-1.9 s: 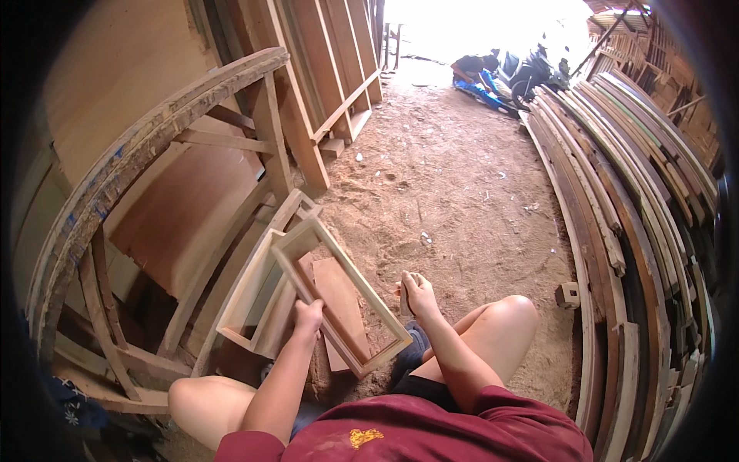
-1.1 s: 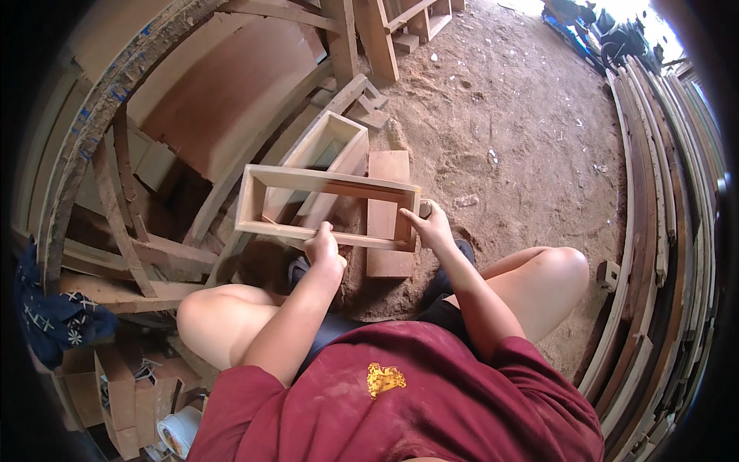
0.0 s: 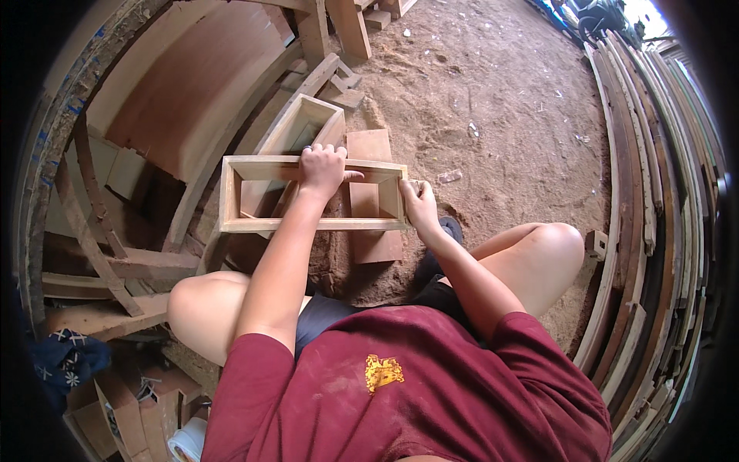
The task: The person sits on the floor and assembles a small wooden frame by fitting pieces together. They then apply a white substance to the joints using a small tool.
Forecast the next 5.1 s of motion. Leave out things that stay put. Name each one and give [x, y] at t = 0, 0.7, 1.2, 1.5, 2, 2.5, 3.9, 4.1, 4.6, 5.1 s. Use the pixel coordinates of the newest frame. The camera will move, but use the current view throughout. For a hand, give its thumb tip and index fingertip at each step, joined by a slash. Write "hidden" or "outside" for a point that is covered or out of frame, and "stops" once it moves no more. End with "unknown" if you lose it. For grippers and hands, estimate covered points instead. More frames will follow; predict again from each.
rectangular wooden frame: [314, 194] [323, 213] [326, 217] [324, 219] [329, 214] [330, 213] [327, 211] [324, 212] [325, 219] [327, 218]
small folded piece of sandpaper: [415, 187] [411, 177] [416, 169] [416, 177] [420, 167] [423, 167] hidden hidden hidden hidden
left hand: [360, 176]/[336, 160] [354, 188]/[341, 177] [354, 188]/[343, 181] [356, 191]/[341, 183] [376, 185]/[349, 178] stops
right hand: [404, 182]/[410, 188] [417, 167]/[410, 178] [411, 164]/[414, 170] [414, 173]/[414, 178] [413, 168]/[414, 167] [417, 175]/[414, 166] [409, 163]/[407, 161] [407, 165]/[406, 163] [411, 176]/[408, 169] [416, 177]/[416, 165]

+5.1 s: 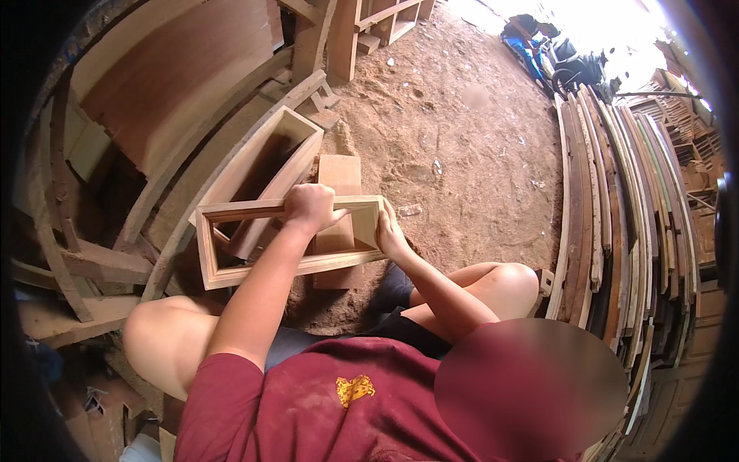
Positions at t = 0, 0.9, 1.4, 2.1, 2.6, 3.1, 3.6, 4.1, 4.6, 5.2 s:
small folded piece of sandpaper: hidden hidden hidden [393, 200] [388, 203] [384, 197] [381, 208] [375, 193] [378, 209] [376, 206]
right hand: [381, 208]/[381, 196] [380, 210]/[366, 210] [378, 202]/[370, 204] [385, 199]/[388, 201] [377, 199]/[381, 199] [375, 194]/[379, 195] [373, 202]/[374, 203] [372, 191]/[371, 190] [373, 204]/[368, 202] [371, 191]/[365, 192]

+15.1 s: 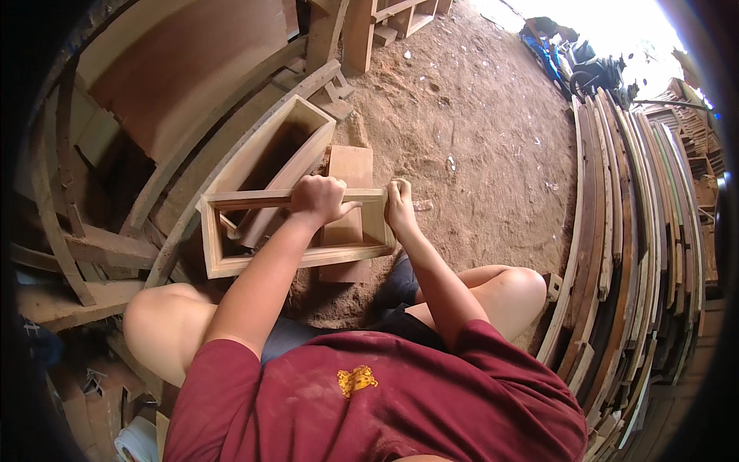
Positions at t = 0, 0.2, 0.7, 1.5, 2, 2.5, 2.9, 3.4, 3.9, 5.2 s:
small folded piece of sandpaper: [396, 186] [397, 208] [397, 219] [401, 234] [398, 228] [398, 209] [398, 204] [399, 215] [429, 249] [399, 205]
right hand: [393, 187]/[392, 186] [393, 202]/[391, 201] [390, 217]/[393, 216] [397, 231]/[403, 233] [394, 225]/[403, 227] [391, 210]/[402, 207] [390, 204]/[403, 205] [390, 219]/[401, 218] [431, 216]/[427, 221] [391, 206]/[404, 211]

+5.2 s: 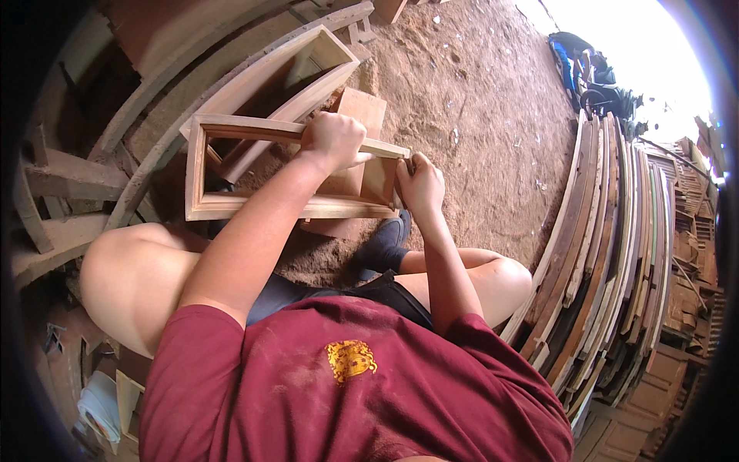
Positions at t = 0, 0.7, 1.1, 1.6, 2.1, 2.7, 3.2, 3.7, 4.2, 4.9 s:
small folded piece of sandpaper: [408, 166] [405, 223] [400, 213] [406, 170] [405, 185] [407, 176] [403, 218] [404, 213] [394, 219] [385, 216]
right hand: [400, 166]/[411, 174] [393, 197]/[403, 200] [397, 201]/[407, 209] [401, 166]/[411, 175] [398, 177]/[410, 186] [399, 171]/[410, 178] [396, 205]/[406, 210] [397, 207]/[399, 215] [391, 209]/[391, 217] [387, 207]/[387, 208]

